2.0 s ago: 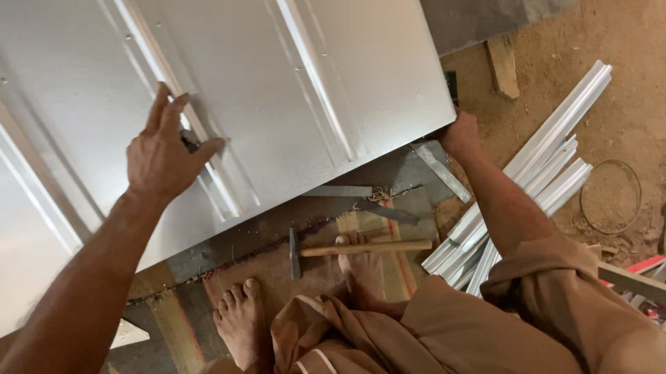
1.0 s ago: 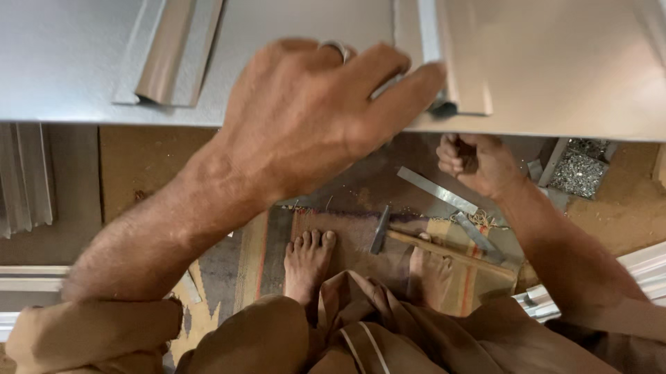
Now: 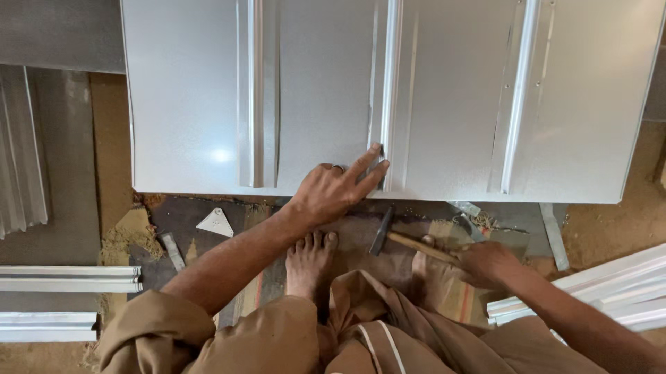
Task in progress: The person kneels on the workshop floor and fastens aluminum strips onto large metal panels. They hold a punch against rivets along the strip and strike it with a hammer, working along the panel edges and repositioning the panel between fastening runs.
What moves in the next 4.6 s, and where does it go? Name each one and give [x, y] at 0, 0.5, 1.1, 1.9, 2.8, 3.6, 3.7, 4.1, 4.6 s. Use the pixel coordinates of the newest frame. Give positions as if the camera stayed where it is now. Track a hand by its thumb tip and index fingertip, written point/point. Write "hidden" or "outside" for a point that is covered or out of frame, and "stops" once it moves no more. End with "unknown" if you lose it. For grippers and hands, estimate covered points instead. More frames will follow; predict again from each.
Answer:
large metal panel with aluminum strips: [385, 93] [388, 84] [388, 84] [388, 84] [371, 81] [309, 74] [372, 81] [380, 89] [380, 89]
wooden-handled hammer: [427, 249] [468, 140] [506, 90] [589, 93] [436, 254] [436, 254] [436, 254] [420, 252] [425, 96]
short steel punch: [375, 182] [359, 200] [412, 53] [375, 23] [356, 201] [394, 182] [380, 189] [353, 202] [332, 88]
left hand: [345, 175]/[379, 160] [355, 198]/[378, 159] [418, 63]/[417, 49] [381, 21]/[379, 23] [350, 171]/[372, 161] [360, 137]/[393, 119] [344, 170]/[384, 157] [341, 177]/[371, 167] [349, 94]/[349, 99]
right hand: [458, 275]/[467, 264] [478, 184]/[491, 181] [519, 147]/[525, 158] [512, 164]/[512, 159] [449, 209]/[446, 208] [414, 119]/[426, 106] [437, 211]/[454, 202] [461, 266]/[466, 254] [453, 135]/[463, 136]

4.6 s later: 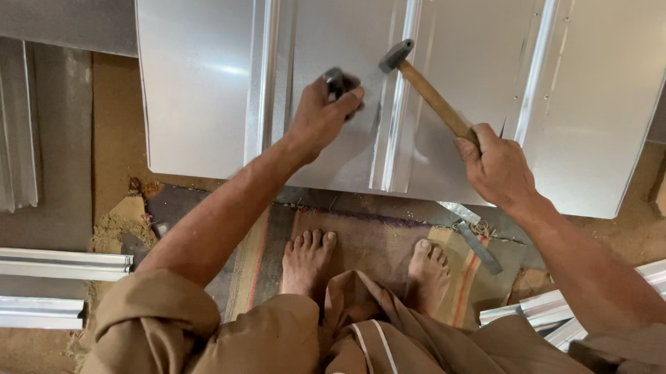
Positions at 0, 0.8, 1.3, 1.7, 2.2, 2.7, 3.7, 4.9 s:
large metal panel with aluminum strips: [401, 93] [401, 93] [401, 93] [401, 93] [428, 52] [334, 48] [366, 71] [366, 71]
wooden-handled hammer: [435, 101] [639, 127] [418, 250] [425, 266] [425, 266] [425, 266] [388, 203] [310, 81]
short steel punch: [341, 86] [344, 29] [270, 154] [270, 151] [270, 146] [270, 137] hidden [315, 58]
left hand: [358, 94]/[358, 99] [347, 27]/[351, 22] [299, 167]/[283, 123] [278, 163]/[299, 127] [281, 133]/[304, 108] [249, 99]/[262, 84] [290, 176]/[293, 135] [317, 55]/[310, 42]
right hand: [460, 142]/[469, 143] [557, 150]/[540, 149] [440, 276]/[447, 280] [466, 254]/[456, 248] [338, 252]/[338, 247] [337, 99]/[335, 84] [402, 219]/[414, 205] [362, 93]/[376, 97]

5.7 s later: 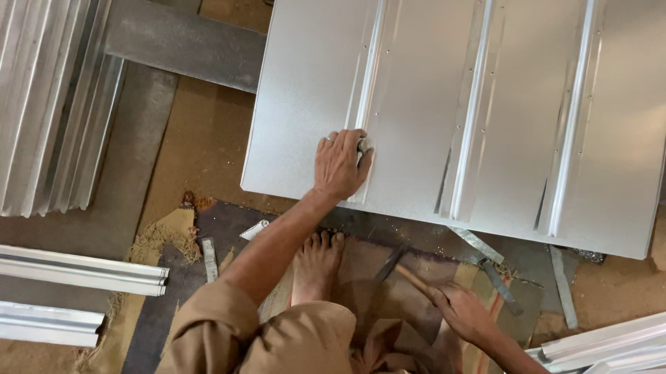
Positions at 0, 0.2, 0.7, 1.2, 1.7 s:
large metal panel with aluminum strips: [468, 109] [468, 109] [427, 120] [428, 88] [433, 129]
short steel punch: [362, 149] [343, 184] [352, 196] [396, 117] [339, 208]
left hand: [368, 153]/[360, 136] [346, 201]/[343, 168] [341, 176]/[345, 173] [370, 65]/[374, 65] [327, 195]/[345, 172]
right hand: [435, 286]/[443, 292] [432, 273]/[425, 264] [368, 208]/[365, 203] [354, 103]/[361, 86] [432, 285]/[441, 274]

